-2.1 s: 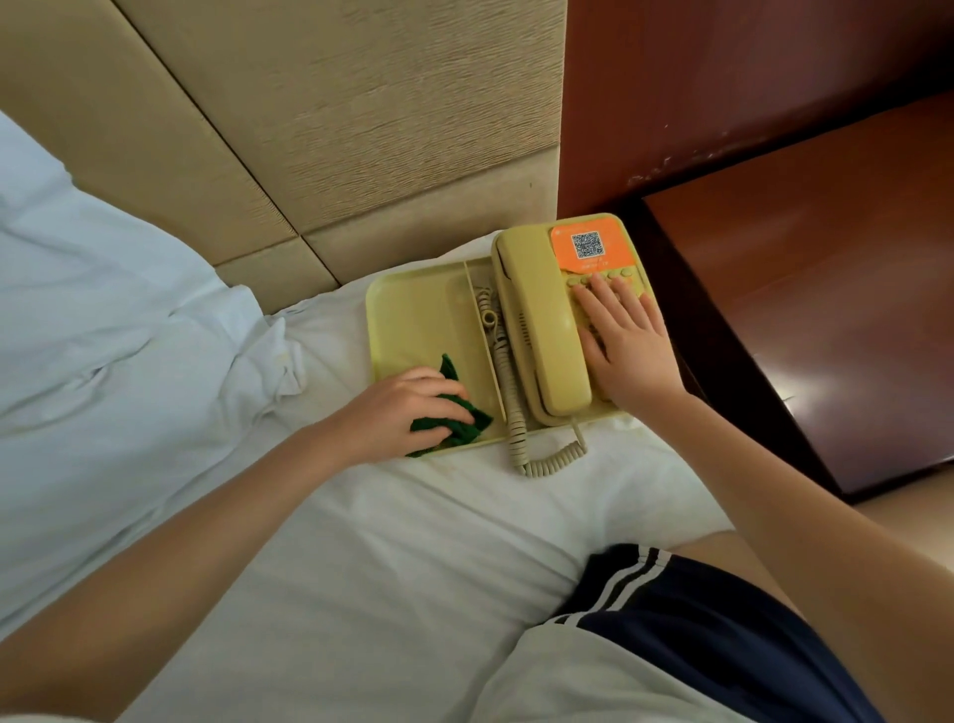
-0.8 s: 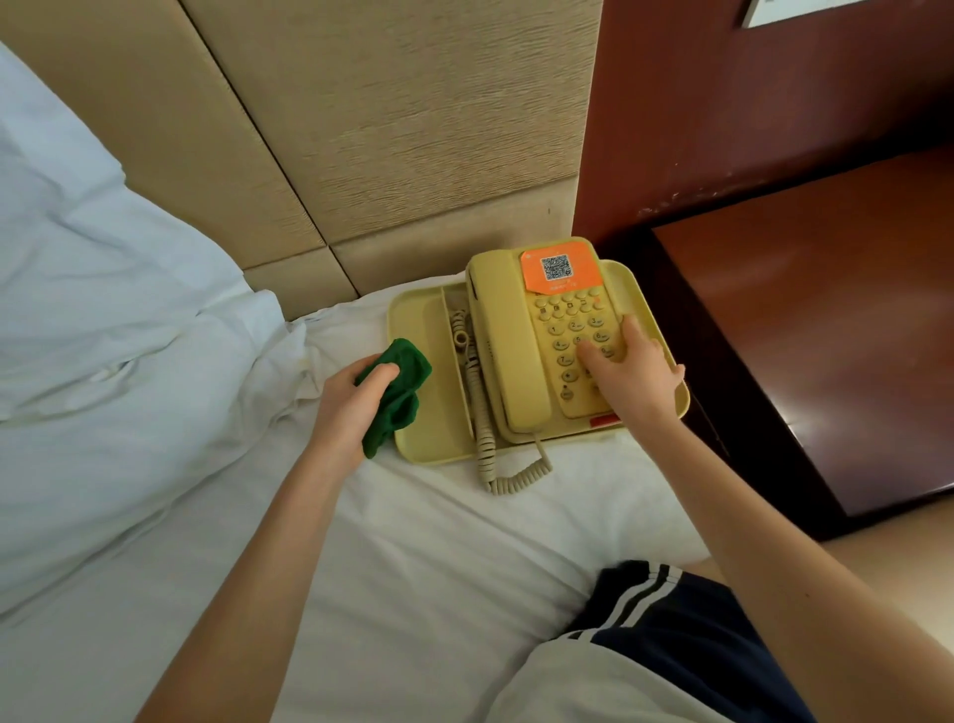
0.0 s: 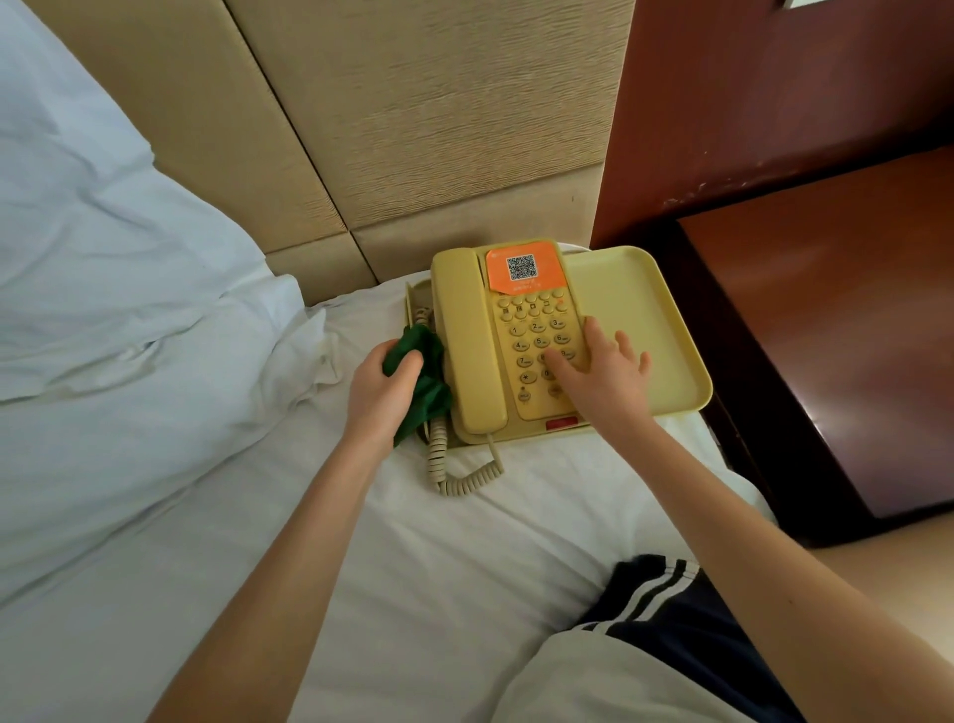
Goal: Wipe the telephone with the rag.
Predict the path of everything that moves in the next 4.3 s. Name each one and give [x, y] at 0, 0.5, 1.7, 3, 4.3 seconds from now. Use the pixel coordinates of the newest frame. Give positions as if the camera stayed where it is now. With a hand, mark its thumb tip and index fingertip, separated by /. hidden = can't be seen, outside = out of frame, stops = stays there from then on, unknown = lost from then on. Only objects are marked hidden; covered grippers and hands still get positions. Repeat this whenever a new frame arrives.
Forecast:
green rag: [422, 380] [418, 355] [619, 303] [635, 335] [620, 294]
left hand: [415, 347]/[419, 342] [403, 324]/[407, 316] [662, 317]/[646, 296] [662, 352]/[660, 314] [648, 298]/[638, 273]
right hand: [551, 342]/[584, 316] [614, 333]/[627, 297] [693, 400]/[686, 358] [657, 442]/[695, 367] [682, 428]/[682, 376]

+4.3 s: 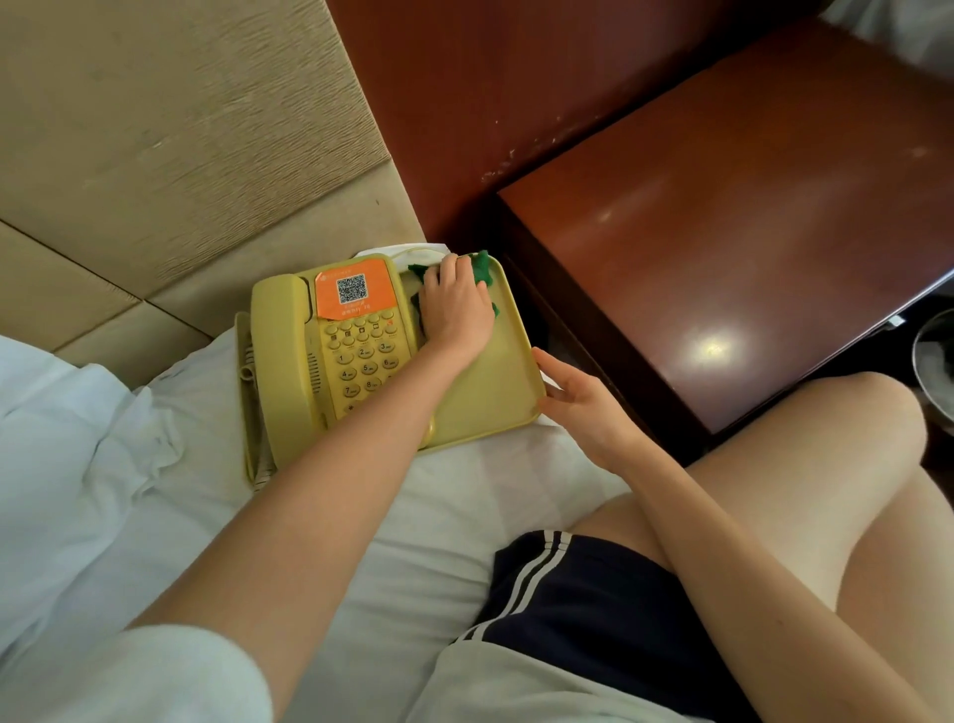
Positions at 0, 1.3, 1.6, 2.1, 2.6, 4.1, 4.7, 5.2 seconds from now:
green rag: [453, 283] [457, 299] [472, 312] [476, 335] [465, 277] [480, 315] [475, 312] [481, 341]
left hand: [477, 281]/[466, 257] [467, 285]/[473, 282] [493, 311]/[500, 292] [489, 341]/[501, 315] [467, 261]/[470, 243] [510, 320]/[502, 307] [499, 316]/[495, 296] [508, 349]/[508, 320]

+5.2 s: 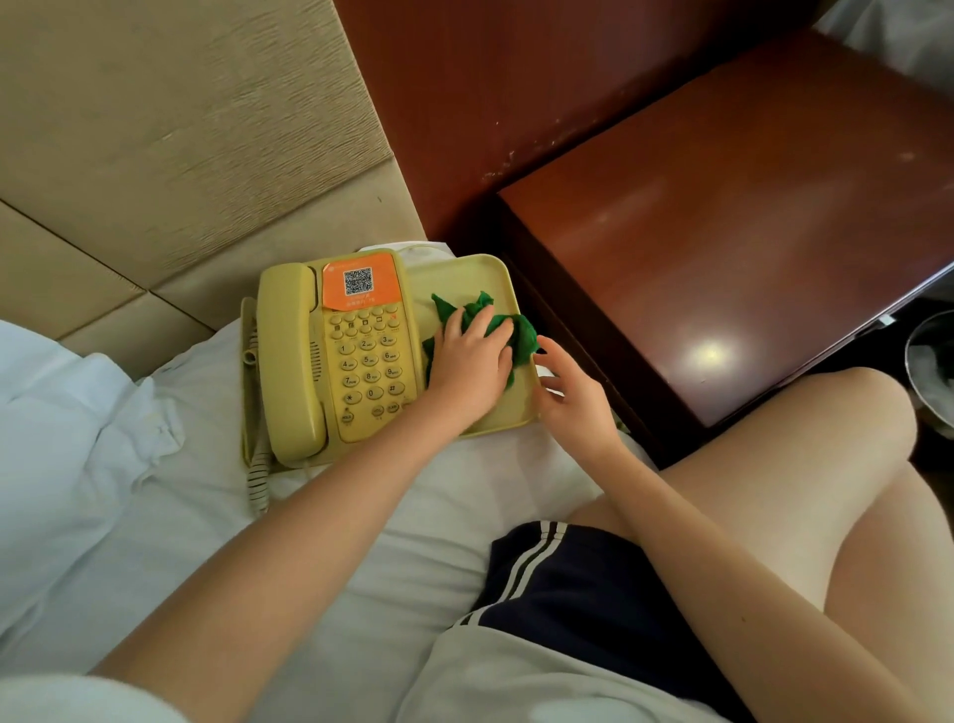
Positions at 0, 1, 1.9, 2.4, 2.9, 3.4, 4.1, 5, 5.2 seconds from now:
green rag: [480, 335] [451, 336] [265, 359] [317, 353] [278, 380] [283, 379] [429, 304] [535, 239] [543, 231]
yellow telephone: [340, 353] [340, 353] [362, 351] [406, 343] [405, 342] [412, 337] [561, 238] [655, 141] [655, 124]
yellow plastic tray: [391, 361] [383, 359] [380, 361] [391, 364] [385, 363] [390, 361] [539, 268] [621, 186] [624, 171]
left hand: [506, 343]/[506, 316] [456, 328]/[426, 274] [268, 339]/[259, 334] [321, 330]/[308, 325] [290, 360]/[255, 348] [305, 352]/[270, 362] [442, 276]/[412, 283] [540, 216]/[521, 226] [546, 206]/[520, 221]
right hand: [538, 383]/[534, 335] [493, 347]/[506, 305] [432, 353]/[499, 295] [474, 350]/[506, 291] [444, 339]/[500, 310] [444, 334]/[508, 318] [609, 243]/[639, 233] [671, 152]/[718, 122] [667, 133]/[705, 105]

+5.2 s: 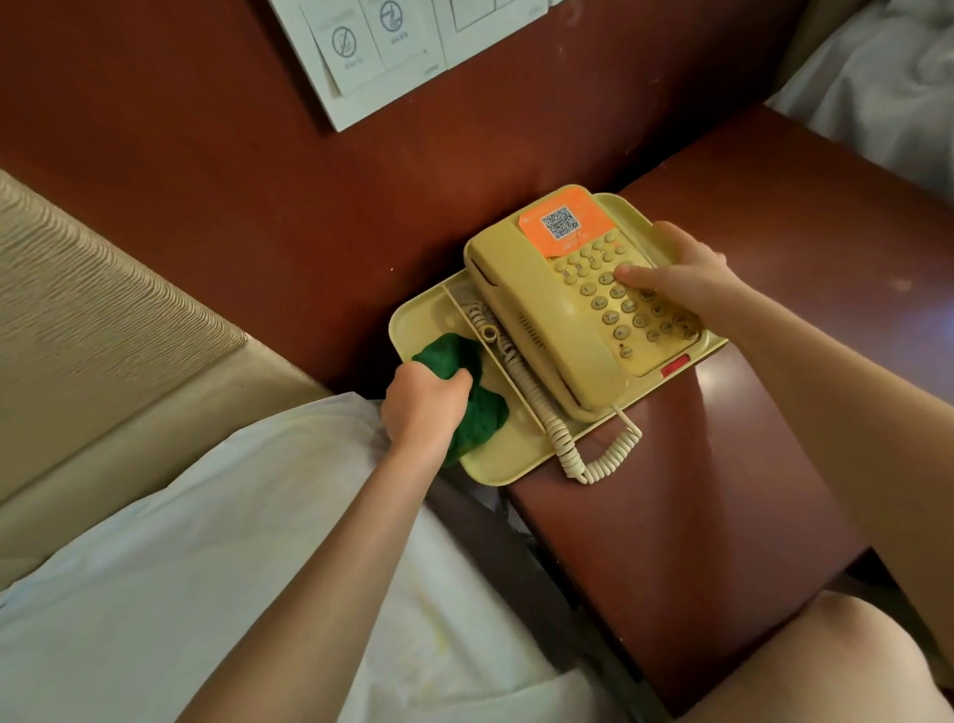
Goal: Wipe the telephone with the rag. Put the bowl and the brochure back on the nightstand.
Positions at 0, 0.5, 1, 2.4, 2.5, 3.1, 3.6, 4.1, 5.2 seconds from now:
green rag: [462, 392] [468, 385] [453, 363] outside outside outside outside stops
left hand: [462, 366]/[434, 378] [467, 359]/[436, 371] [456, 352]/[409, 337] unknown
right hand: [606, 268]/[652, 221] [603, 249]/[638, 208] [633, 282]/[647, 224] outside unknown

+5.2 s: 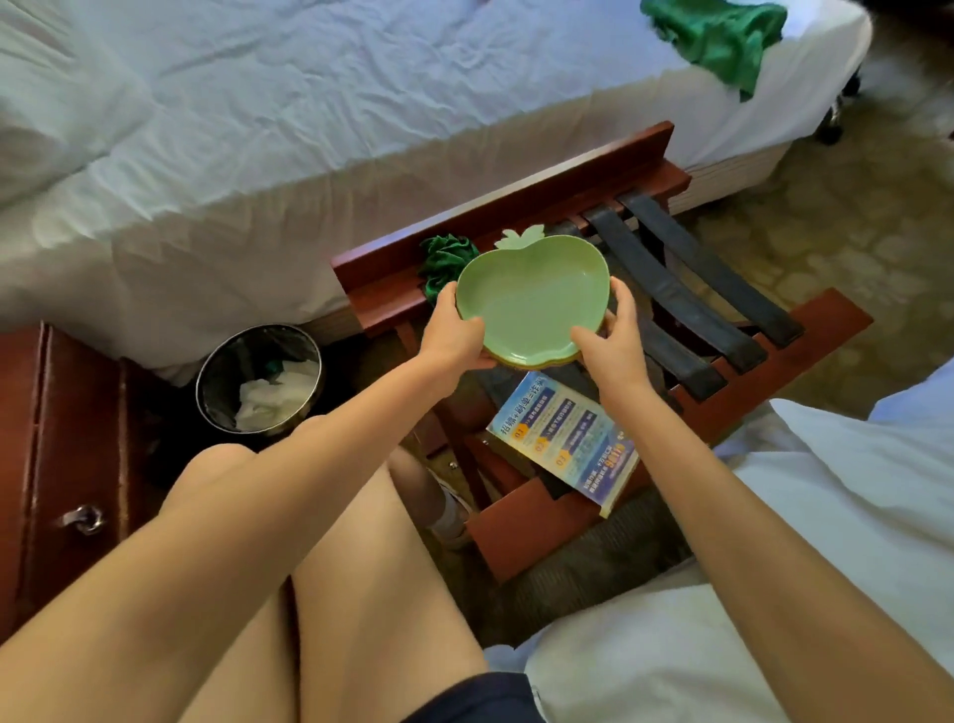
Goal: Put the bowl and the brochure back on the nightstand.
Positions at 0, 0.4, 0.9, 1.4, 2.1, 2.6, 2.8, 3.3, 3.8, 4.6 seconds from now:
green apple-shaped bowl: [534, 298] [320, 304] outside outside outside outside outside stops
yellow apple-shaped bowl: [535, 318] [341, 320] [8, 420] outside outside outside outside outside stops
left hand: [471, 324]/[464, 280] [274, 338]/[265, 304] outside outside outside outside outside outside outside [464, 380]/[465, 386]
right hand: [575, 332]/[604, 276] [381, 318]/[395, 263] [45, 398]/[49, 341] outside outside outside outside outside [23, 429]/[17, 438] [471, 370]/[463, 371]

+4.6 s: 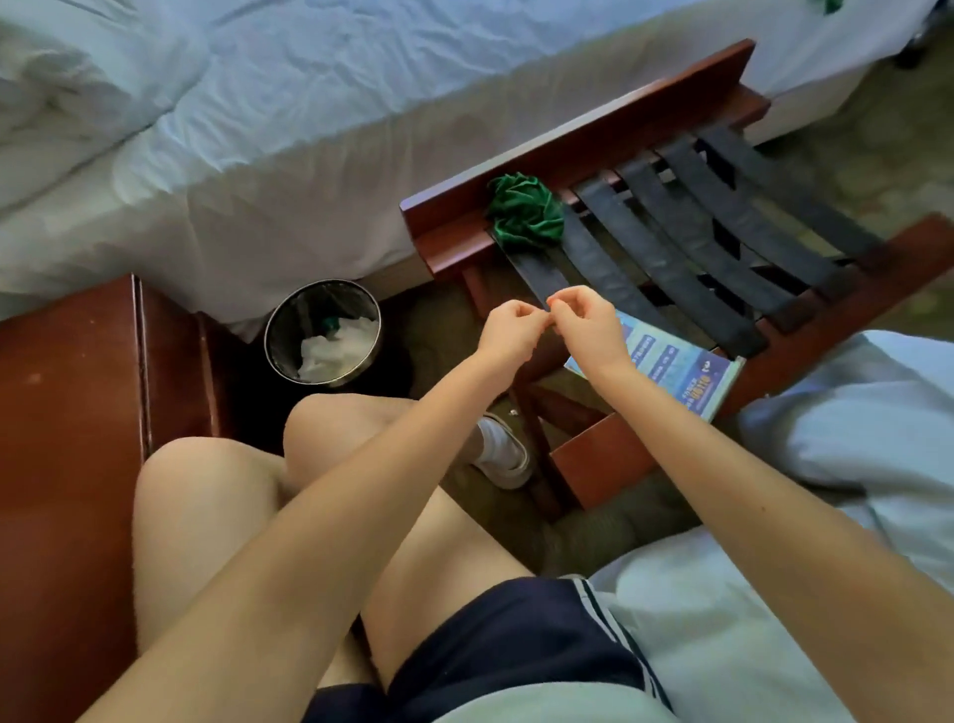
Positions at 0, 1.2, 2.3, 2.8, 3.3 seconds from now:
blue brochure in a stand: [660, 367] [550, 325] [89, 328] [15, 378] outside
left hand: [546, 315]/[547, 321] [465, 288]/[474, 304] [23, 367]/[14, 358] outside outside
right hand: [553, 304]/[545, 305] [506, 280]/[545, 273] [100, 374]/[90, 328] outside/[9, 354] outside

